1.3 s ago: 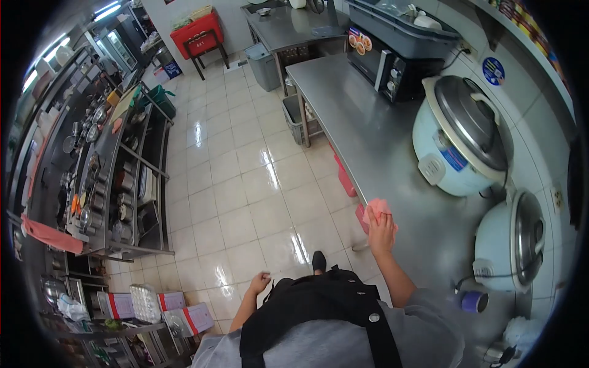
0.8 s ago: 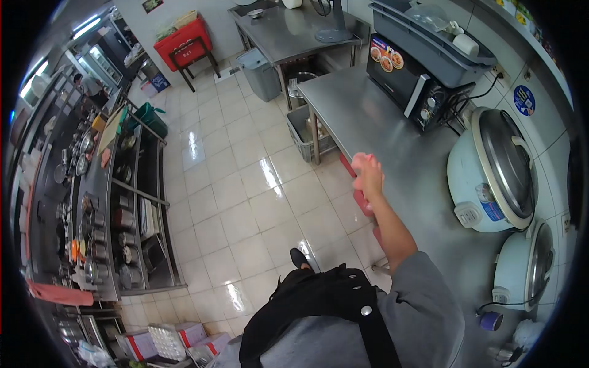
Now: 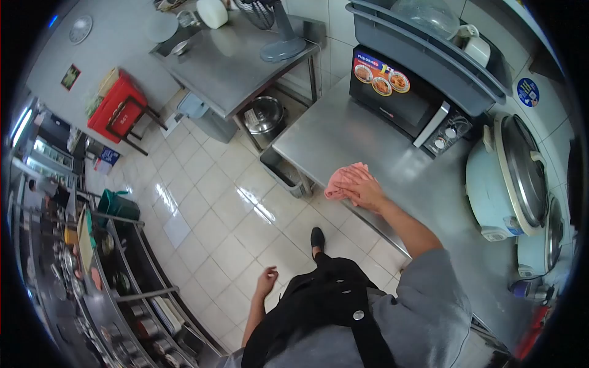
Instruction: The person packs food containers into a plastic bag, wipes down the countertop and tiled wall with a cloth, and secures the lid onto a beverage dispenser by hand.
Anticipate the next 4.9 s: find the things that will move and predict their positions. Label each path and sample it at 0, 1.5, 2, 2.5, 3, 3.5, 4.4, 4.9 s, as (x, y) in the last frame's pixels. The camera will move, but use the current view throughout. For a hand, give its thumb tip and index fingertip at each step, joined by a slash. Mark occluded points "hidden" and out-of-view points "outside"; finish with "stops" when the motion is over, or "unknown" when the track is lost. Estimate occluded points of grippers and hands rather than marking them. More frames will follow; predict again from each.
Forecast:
pink cleaning cloth: (346, 181) (292, 151) (429, 258) (454, 262) (481, 270) (485, 295) (503, 307) (514, 314)
left hand: (276, 272)/(275, 266) (259, 190)/(262, 188) (286, 207)/(289, 205) (400, 267)/(403, 267) (456, 271)/(455, 273) (488, 288)/(488, 289) (483, 330)/(484, 328) (473, 339)/(474, 335)
right hand: (350, 185)/(347, 172) (283, 162)/(286, 148) (422, 273)/(436, 264) (462, 278)/(469, 279) (476, 270)/(486, 267) (479, 305)/(488, 295) (499, 317)/(507, 309) (515, 317)/(523, 310)

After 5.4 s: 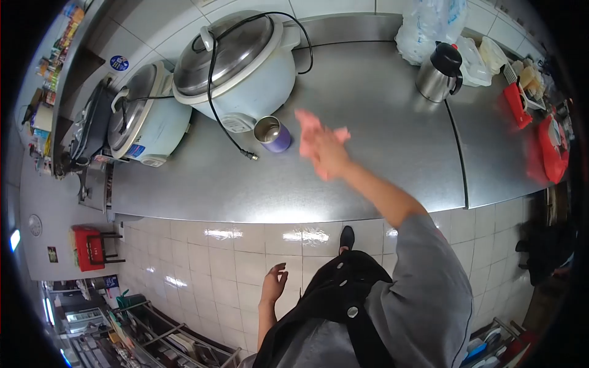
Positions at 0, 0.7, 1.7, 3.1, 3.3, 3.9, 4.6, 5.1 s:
pink cleaning cloth: (318, 141) (421, 204) (535, 148) (543, 134) stops
steel thermos jug with black lid: (439, 74) (439, 74) (439, 74) (483, 139) (487, 158) (497, 208) (510, 154) (512, 155)
clear plastic pitcher of yellow liquid: (492, 55) (492, 55) (492, 55) (501, 66) (512, 91) (469, 117) (465, 109) (465, 109)
left hand: (286, 271)/(283, 263) (352, 313)/(353, 307) (482, 203)/(482, 197) (507, 149)/(506, 158) (508, 168)/(508, 175) (514, 225)/(514, 227) (518, 157)/(518, 168) (515, 146)/(514, 158)
right hand: (316, 150)/(307, 136) (388, 202)/(384, 191) (511, 146)/(515, 137) (503, 75)/(501, 71) (513, 102)/(510, 95) (475, 122)/(469, 107) (533, 156)/(532, 141) (540, 159)/(539, 153)

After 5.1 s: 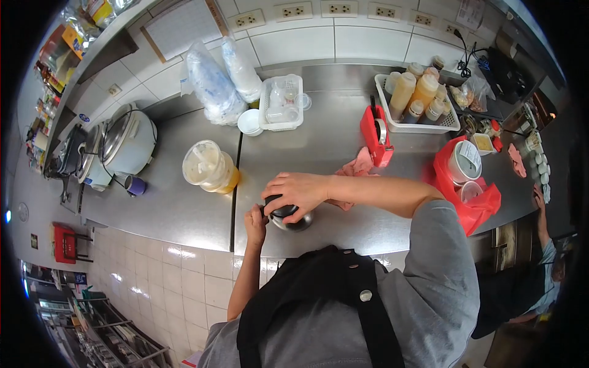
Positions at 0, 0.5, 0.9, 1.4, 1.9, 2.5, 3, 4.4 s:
right hand: (287, 219)/(270, 211) (282, 216)/(268, 202) (282, 223)/(268, 202) (294, 205)/(268, 197) (304, 206)/(273, 206) (291, 210)/(268, 194) (296, 207)/(273, 199) (288, 212)/(268, 195)

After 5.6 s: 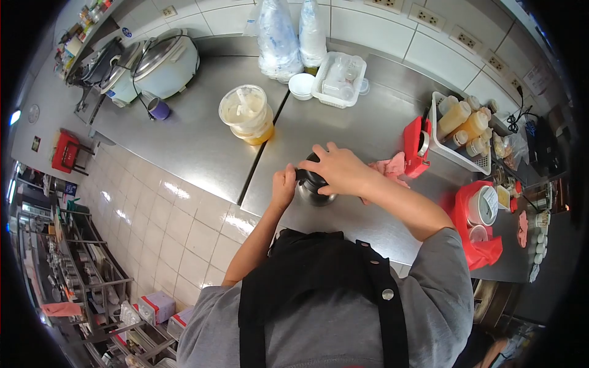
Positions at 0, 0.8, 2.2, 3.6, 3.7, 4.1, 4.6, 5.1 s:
right hand: (326, 189)/(307, 164) (317, 183)/(318, 152) (339, 180)/(306, 165) (313, 187)/(309, 149) (312, 184)/(316, 143) (314, 188)/(313, 151) (315, 181)/(324, 146) (311, 188)/(307, 157)

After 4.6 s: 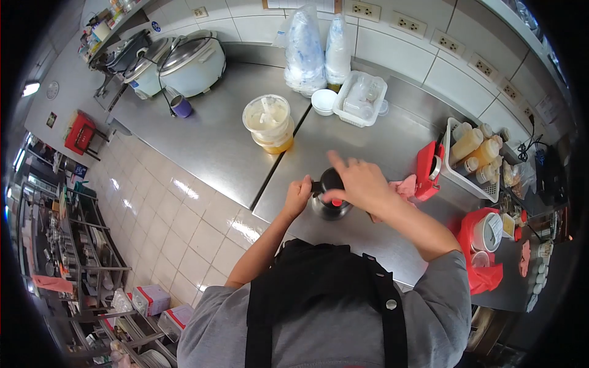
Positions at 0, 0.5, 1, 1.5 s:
steel thermos jug with black lid: (331, 196) (330, 195) (336, 193) (351, 180)
left hand: (307, 173)/(309, 191) (310, 176)/(307, 192) (309, 191)/(313, 202) (305, 194)/(301, 183)
right hand: (330, 194)/(342, 161) (326, 200)/(326, 170) (319, 196)/(335, 169) (344, 177)/(356, 153)

